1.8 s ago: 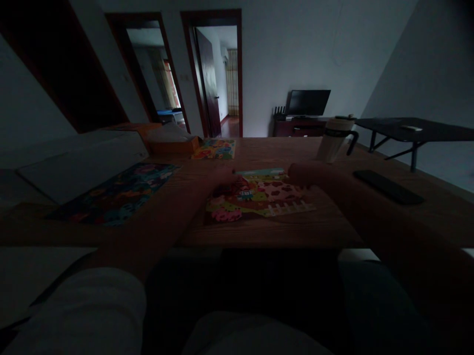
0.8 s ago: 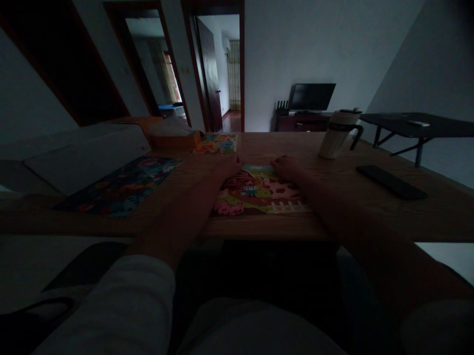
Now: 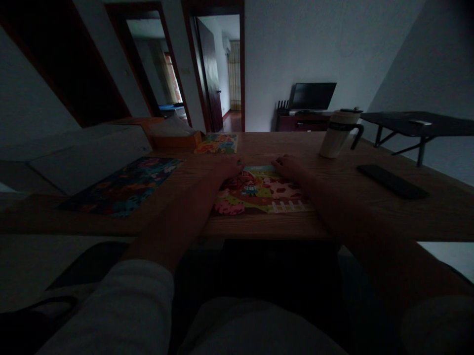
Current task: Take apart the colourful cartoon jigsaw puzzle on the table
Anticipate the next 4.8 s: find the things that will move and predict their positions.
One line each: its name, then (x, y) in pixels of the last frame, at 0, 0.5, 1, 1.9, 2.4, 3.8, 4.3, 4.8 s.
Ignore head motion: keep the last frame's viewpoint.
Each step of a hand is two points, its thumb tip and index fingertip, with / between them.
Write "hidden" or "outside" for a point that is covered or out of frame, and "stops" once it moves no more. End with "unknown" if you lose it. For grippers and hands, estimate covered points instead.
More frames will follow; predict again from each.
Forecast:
colourful cartoon farm jigsaw puzzle: (259, 191) (259, 191) (261, 193) (261, 192) (261, 193) (261, 190) (261, 183) (260, 175)
left hand: (244, 164)/(241, 164) (234, 160)/(231, 165) (238, 161)/(234, 167) (239, 160)/(237, 166) (240, 155)/(238, 162) (241, 141)/(238, 156) (236, 133)/(232, 148) (236, 127)/(232, 144)
right hand: (271, 161)/(274, 166) (271, 161)/(276, 165) (272, 162)/(277, 167) (274, 162)/(279, 166) (278, 160)/(281, 164) (283, 172)/(278, 162) (285, 157)/(283, 149) (289, 145)/(290, 130)

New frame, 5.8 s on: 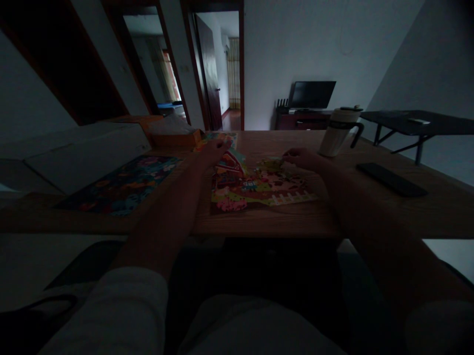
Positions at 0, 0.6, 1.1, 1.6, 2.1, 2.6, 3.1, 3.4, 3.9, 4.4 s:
colourful cartoon farm jigsaw puzzle: (259, 185) (259, 187) (259, 187) (258, 187) (258, 189) (258, 189) (259, 189) (259, 189) (257, 191) (258, 195)
left hand: (232, 142)/(225, 152) (234, 149)/(228, 158) (234, 144)/(228, 154) (246, 142)/(241, 153) (241, 153)/(238, 160) (243, 183)/(244, 169) (240, 183)/(245, 171) (237, 170)/(240, 166) (249, 168)/(248, 161) (262, 186)/(256, 185)
right hand: (281, 159)/(283, 160) (273, 175)/(272, 171) (275, 152)/(281, 153) (261, 158)/(258, 152) (262, 189)/(258, 174) (267, 177)/(266, 173) (275, 170)/(273, 167) (272, 175)/(273, 176) (265, 167)/(269, 173) (268, 173)/(268, 177)

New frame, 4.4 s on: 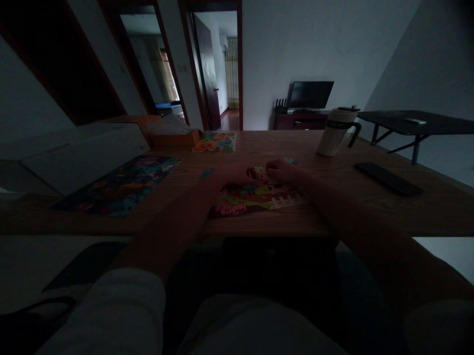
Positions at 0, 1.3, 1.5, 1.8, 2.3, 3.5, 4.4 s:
left hand: (261, 186)/(255, 184) (252, 162)/(251, 163) (247, 164)/(246, 159) (258, 185)/(259, 181) (261, 196)/(260, 184) (256, 192)/(262, 186) (257, 160)/(253, 163)
right hand: (267, 173)/(267, 177) (270, 164)/(267, 152) (270, 176)/(267, 168) (271, 188)/(273, 188) (271, 187)/(275, 188) (271, 184)/(267, 181) (263, 166)/(263, 159)

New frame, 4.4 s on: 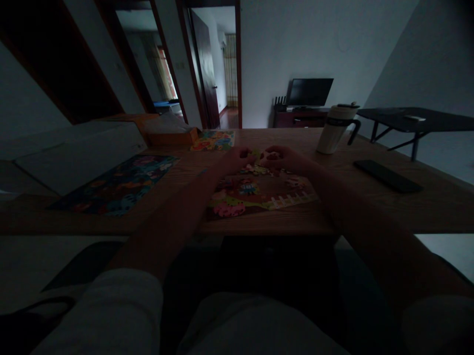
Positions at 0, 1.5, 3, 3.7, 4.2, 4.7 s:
left hand: (256, 158)/(252, 161) (249, 183)/(248, 167) (261, 183)/(263, 177) (278, 201)/(277, 187) stops
right hand: (262, 165)/(262, 157) (277, 213)/(273, 199) (284, 178)/(290, 178) (278, 167)/(277, 171) (280, 159)/(281, 168) (280, 160)/(283, 165)

